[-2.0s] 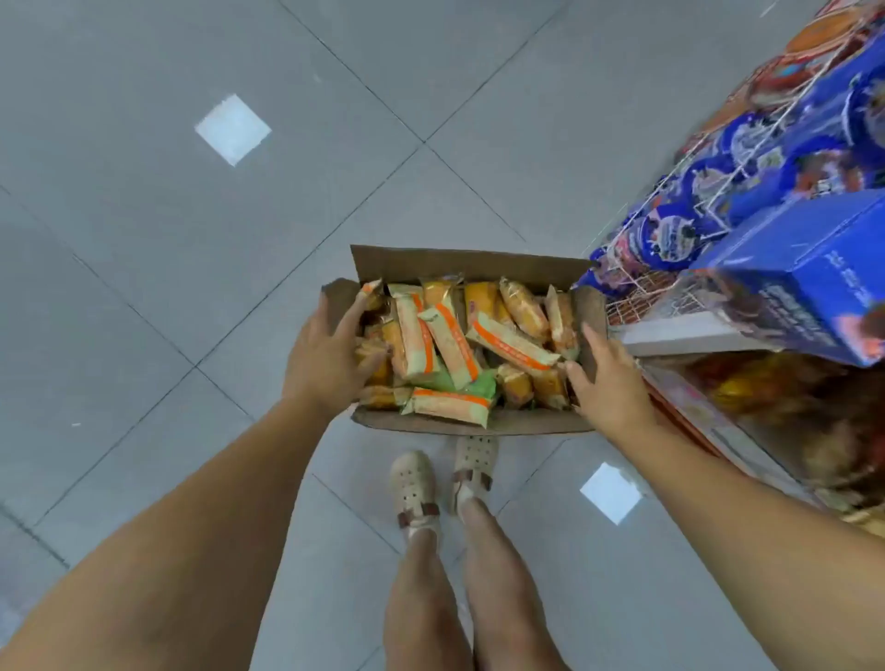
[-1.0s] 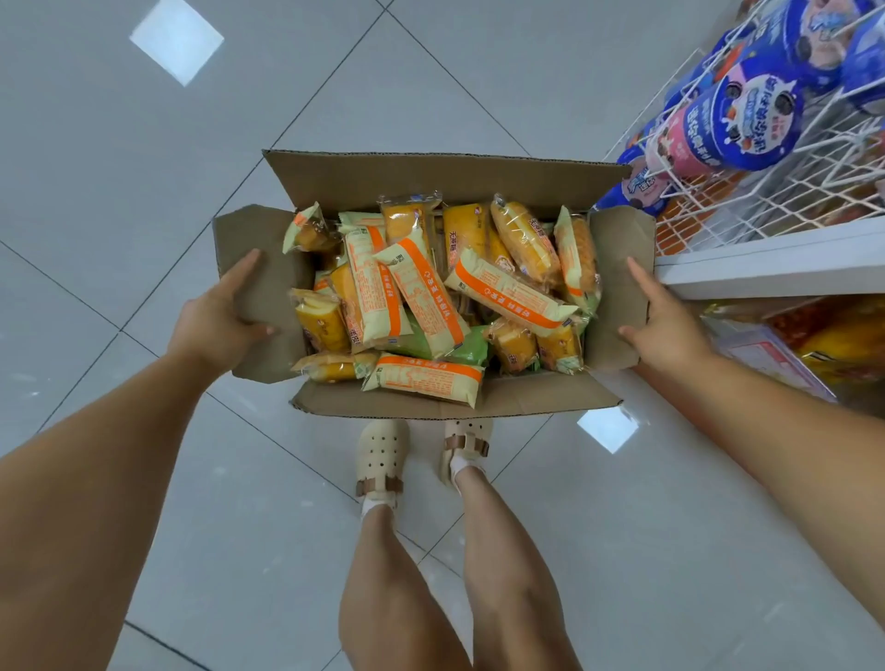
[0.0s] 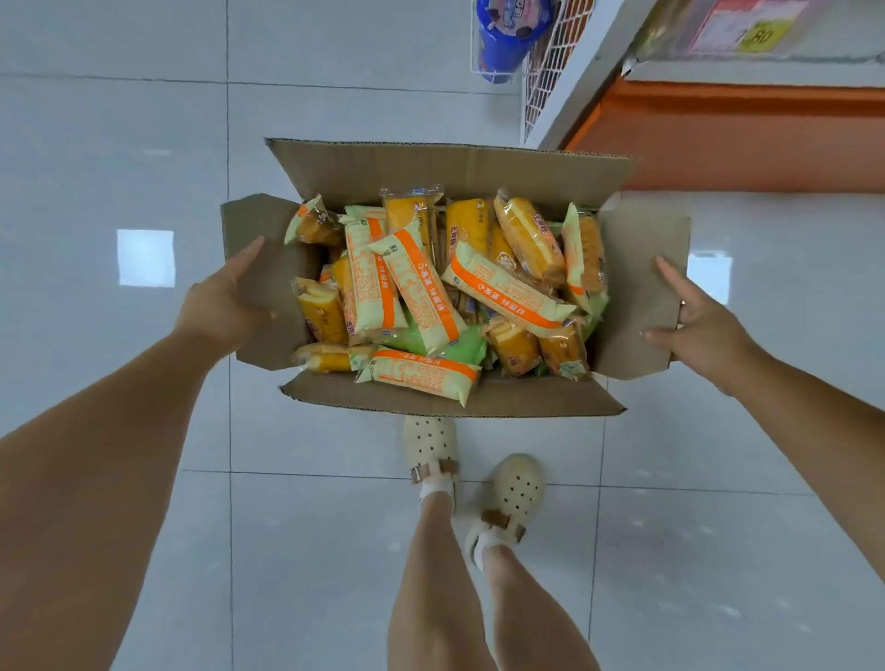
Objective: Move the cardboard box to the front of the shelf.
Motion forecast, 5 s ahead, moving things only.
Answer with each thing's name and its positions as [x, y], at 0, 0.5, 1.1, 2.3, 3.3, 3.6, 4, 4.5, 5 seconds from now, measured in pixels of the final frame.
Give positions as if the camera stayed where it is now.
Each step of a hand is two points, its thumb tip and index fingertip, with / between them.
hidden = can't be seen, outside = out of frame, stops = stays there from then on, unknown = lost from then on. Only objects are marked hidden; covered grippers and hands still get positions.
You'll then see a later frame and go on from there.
open cardboard box: [449, 281] [452, 277] [576, 336] outside outside outside outside outside outside
long bread in orange-striped wrapper: [419, 286] [423, 278] [567, 321] outside outside outside outside outside outside
long bread in orange-striped wrapper: [506, 291] [511, 282] [660, 362] outside outside outside outside outside outside
yellow cake in clear wrapper: [466, 224] [475, 218] [630, 290] outside outside outside outside outside outside
yellow cake in clear wrapper: [528, 237] [535, 232] [696, 331] outside outside outside outside outside outside
yellow cake in clear wrapper: [411, 216] [419, 209] [589, 254] outside outside outside outside outside outside
long bread in orange-striped wrapper: [584, 256] [590, 252] [741, 377] outside outside outside outside outside outside
yellow cake in clear wrapper: [512, 344] [516, 339] [619, 432] outside outside outside outside outside outside
yellow cake in clear wrapper: [563, 349] [566, 343] [668, 459] outside outside outside outside outside outside
left hand: [277, 311]/[257, 240] [270, 301]/[261, 227] [389, 269]/[430, 182] outside outside outside outside outside outside
right hand: [642, 337]/[653, 259] [644, 327]/[667, 254] [758, 477]/[809, 409] outside outside outside outside outside outside

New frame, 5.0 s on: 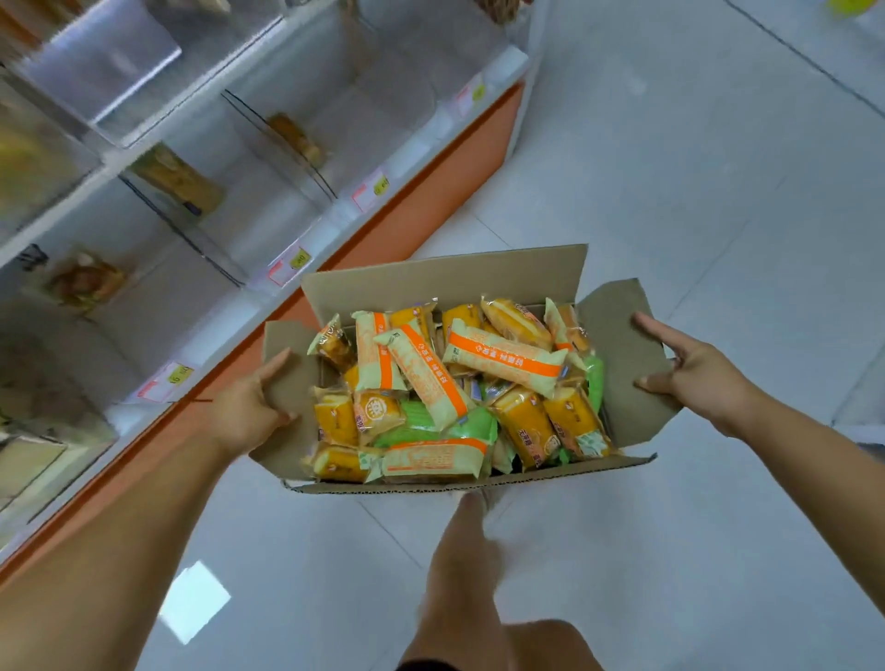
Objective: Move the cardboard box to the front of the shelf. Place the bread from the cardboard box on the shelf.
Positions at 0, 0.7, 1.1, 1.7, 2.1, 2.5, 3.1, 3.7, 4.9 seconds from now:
open cardboard box: [459, 380] [438, 289] [424, 293] [392, 248] stops
long bread in orange-striped wrapper: [423, 375] [411, 276] [412, 284] [415, 276] [415, 276] [420, 264] [446, 258] [432, 227] [402, 234]
long bread in orange-striped wrapper: [505, 358] [452, 231] [443, 247] [440, 242] [433, 254] [428, 243] [466, 223] [453, 207] [430, 179]
yellow cake in clear wrapper: [462, 320] [406, 237] [401, 250] stops
yellow cake in clear wrapper: [517, 322] [443, 217] [433, 229] stops
yellow cake in clear wrapper: [412, 322] [379, 261] [378, 273] stops
long bread in orange-striped wrapper: [567, 331] [476, 200] [461, 211] stops
yellow cake in clear wrapper: [526, 425] [489, 268] [476, 272] [481, 276] [481, 276] [481, 276] [481, 276] [481, 276] hidden
yellow cake in clear wrapper: [577, 421] [514, 244] [496, 249] [498, 255] [498, 255] [498, 255] [498, 255] [498, 255] hidden
left hand: [293, 415]/[291, 349] [346, 355]/[312, 322] [363, 363]/[325, 340] [380, 309]/[348, 288] [429, 313]/[415, 271] [424, 282]/[402, 260] [412, 247]/[434, 249] [428, 221]/[413, 208] [418, 222]/[388, 220]
right hand: [640, 381]/[634, 315] [530, 198]/[499, 162] [512, 207]/[488, 178] [459, 211]/[446, 193] [453, 274]/[413, 247] [440, 257]/[410, 235] [455, 213]/[432, 227] [434, 203]/[417, 209] [406, 190]/[394, 183]

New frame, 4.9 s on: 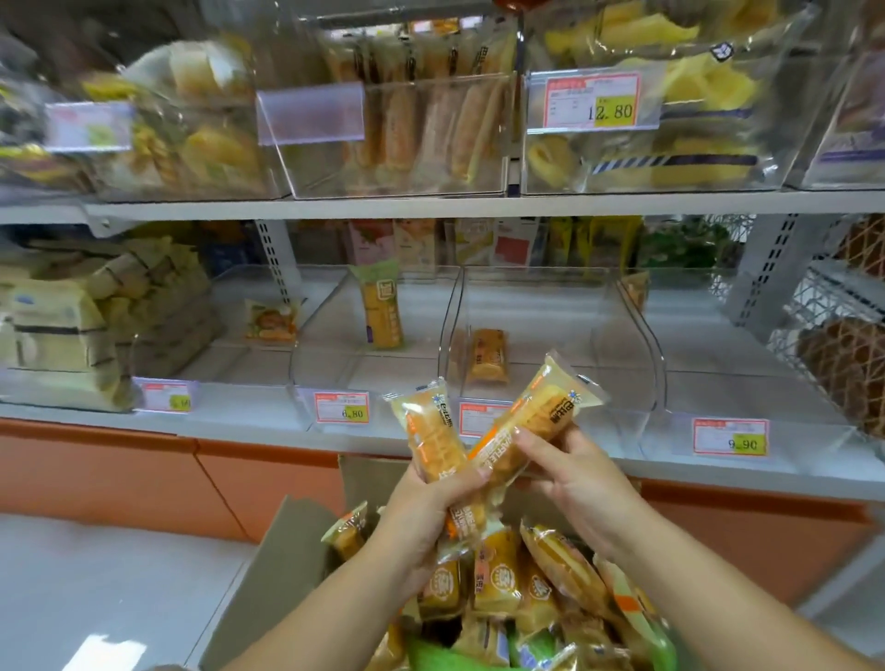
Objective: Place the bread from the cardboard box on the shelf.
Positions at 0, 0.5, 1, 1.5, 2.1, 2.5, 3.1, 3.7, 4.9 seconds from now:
long bread in orange-striped wrapper: [440, 463] [553, 332] [622, 313] [625, 323] [630, 319] [693, 294] [711, 319] [708, 318] [704, 317]
long bread in orange-striped wrapper: [532, 422] [728, 313] [677, 318] [663, 317] [666, 308] stops
left hand: [494, 486]/[478, 461] [601, 367]/[562, 343] [651, 323]/[616, 308] [652, 340]/[620, 317] [652, 310]/[632, 306] [699, 280]/[691, 272] [681, 357]/[649, 305] [680, 357]/[656, 307] [493, 569]/[478, 543]
right hand: [514, 434]/[512, 420] [725, 301]/[719, 298] [668, 323]/[673, 313] [657, 322]/[673, 307] [689, 299]/[695, 296] [679, 330]/[668, 311] [702, 330]/[704, 334] [703, 326]/[724, 310] [548, 573]/[551, 528]

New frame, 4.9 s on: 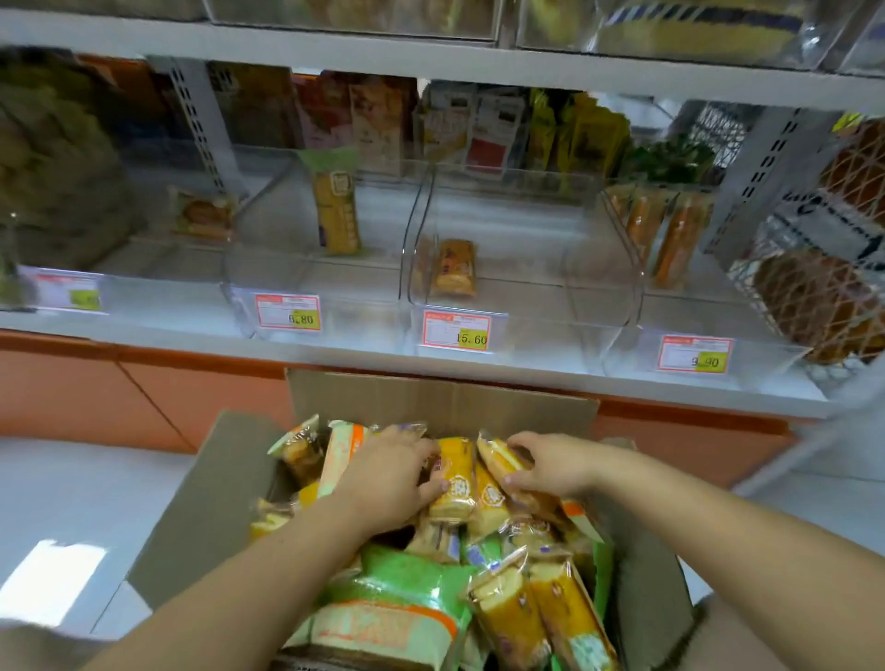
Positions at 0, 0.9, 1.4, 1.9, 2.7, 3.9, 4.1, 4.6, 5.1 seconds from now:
yellow cake in clear wrapper: [454, 479] [466, 485] [447, 452] [412, 315] [379, 270] [542, 271] stops
yellow cake in clear wrapper: [509, 468] [516, 483] [504, 454] [524, 280] [495, 269] stops
left hand: [450, 477]/[434, 454] [463, 501]/[435, 433] [473, 457]/[461, 431] [439, 311]/[410, 274] [403, 266]/[374, 233] [419, 267]/[403, 215] [422, 273]/[403, 218] [459, 431]/[466, 398] [486, 474]/[460, 459]
right hand: [503, 480]/[508, 440] [491, 479]/[484, 477] [483, 438]/[473, 421] [517, 268]/[504, 263] [484, 262]/[494, 267] [532, 270]/[550, 257] [534, 262]/[551, 248] [493, 410]/[478, 395] [507, 487]/[519, 492]

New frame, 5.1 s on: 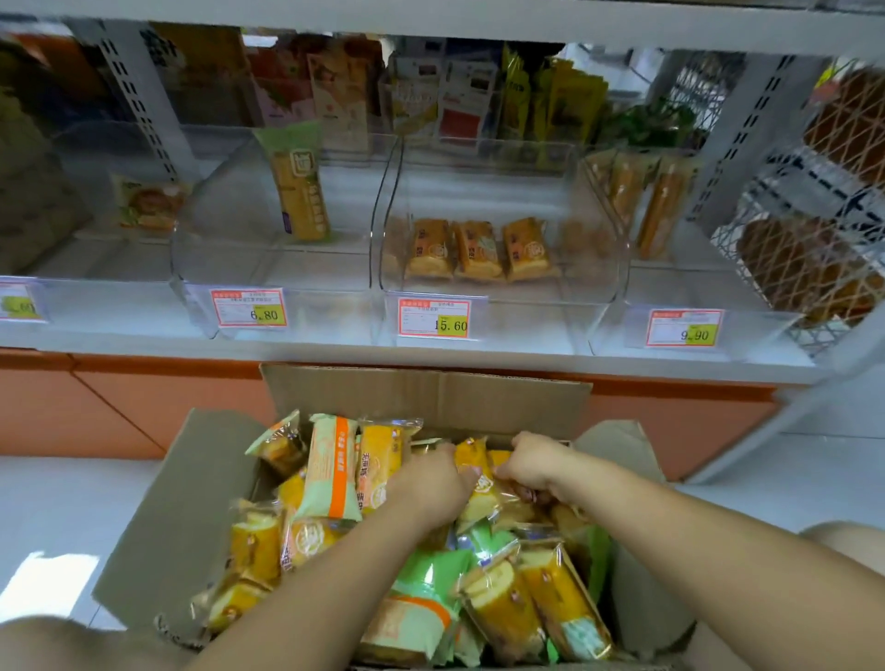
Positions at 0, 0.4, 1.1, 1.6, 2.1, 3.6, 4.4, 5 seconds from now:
yellow cake in clear wrapper: [474, 481] [455, 469] [355, 379] [337, 326] [355, 316] [473, 282] stops
yellow cake in clear wrapper: [512, 484] [509, 497] [520, 335] [423, 276] stops
yellow cake in clear wrapper: [380, 465] [380, 465] [380, 465] [380, 465] [380, 465] [380, 465] [390, 457] [408, 451]
yellow cake in clear wrapper: hidden hidden [429, 490] [429, 490] [429, 490] [429, 490] [444, 495] [477, 457]
left hand: [474, 463]/[447, 448] [470, 466]/[465, 468] [339, 374]/[362, 334] [324, 314]/[321, 268] [344, 305]/[332, 247] [374, 400]/[376, 376] [398, 452]/[378, 413] [416, 432]/[413, 419]
right hand: [496, 474]/[510, 478] [485, 477]/[480, 471] [530, 322]/[493, 299] [424, 291]/[433, 287] [434, 226]/[441, 217] [454, 379]/[447, 386] [438, 493]/[428, 456] [457, 451]/[446, 440]

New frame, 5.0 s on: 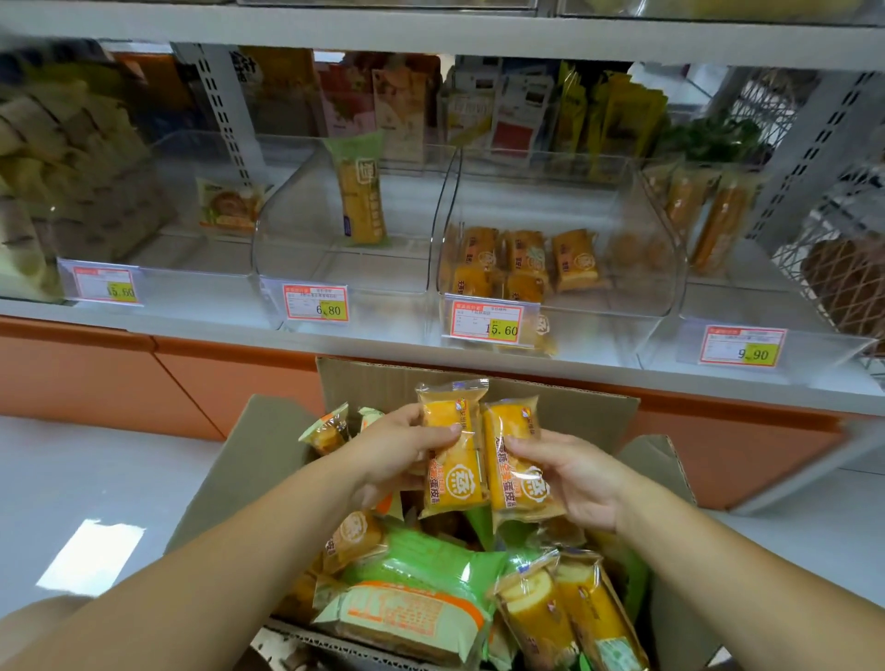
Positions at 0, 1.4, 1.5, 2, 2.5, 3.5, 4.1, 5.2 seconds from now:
yellow cake in clear wrapper: [452, 448] [422, 327] [428, 324] [478, 229] [479, 235] stops
yellow cake in clear wrapper: [519, 461] [584, 316] [583, 313] hidden hidden [585, 308] stops
long bread in orange-striped wrapper: [572, 462] [572, 462] [572, 462] hidden hidden [565, 502] [557, 486] [552, 464]
yellow cake in clear wrapper: [538, 617] [538, 617] [538, 617] [538, 617] [538, 617] [538, 617] [535, 611] [481, 491]
yellow cake in clear wrapper: [599, 614] [599, 614] [599, 614] [599, 614] [599, 614] [599, 614] [599, 614] [587, 559]
left hand: [462, 430]/[459, 419] [434, 314]/[433, 292] [437, 312]/[435, 292] [444, 225]/[431, 203] [451, 263]/[430, 205] [455, 529]/[465, 488] [530, 617]/[511, 571] [481, 443]/[491, 461]
right hand: [502, 451]/[489, 441] [591, 317]/[598, 306] [584, 303]/[593, 287] [513, 216]/[517, 199] [487, 224]/[498, 214] [537, 500]/[558, 465] [569, 527]/[558, 449] [581, 535]/[590, 515]

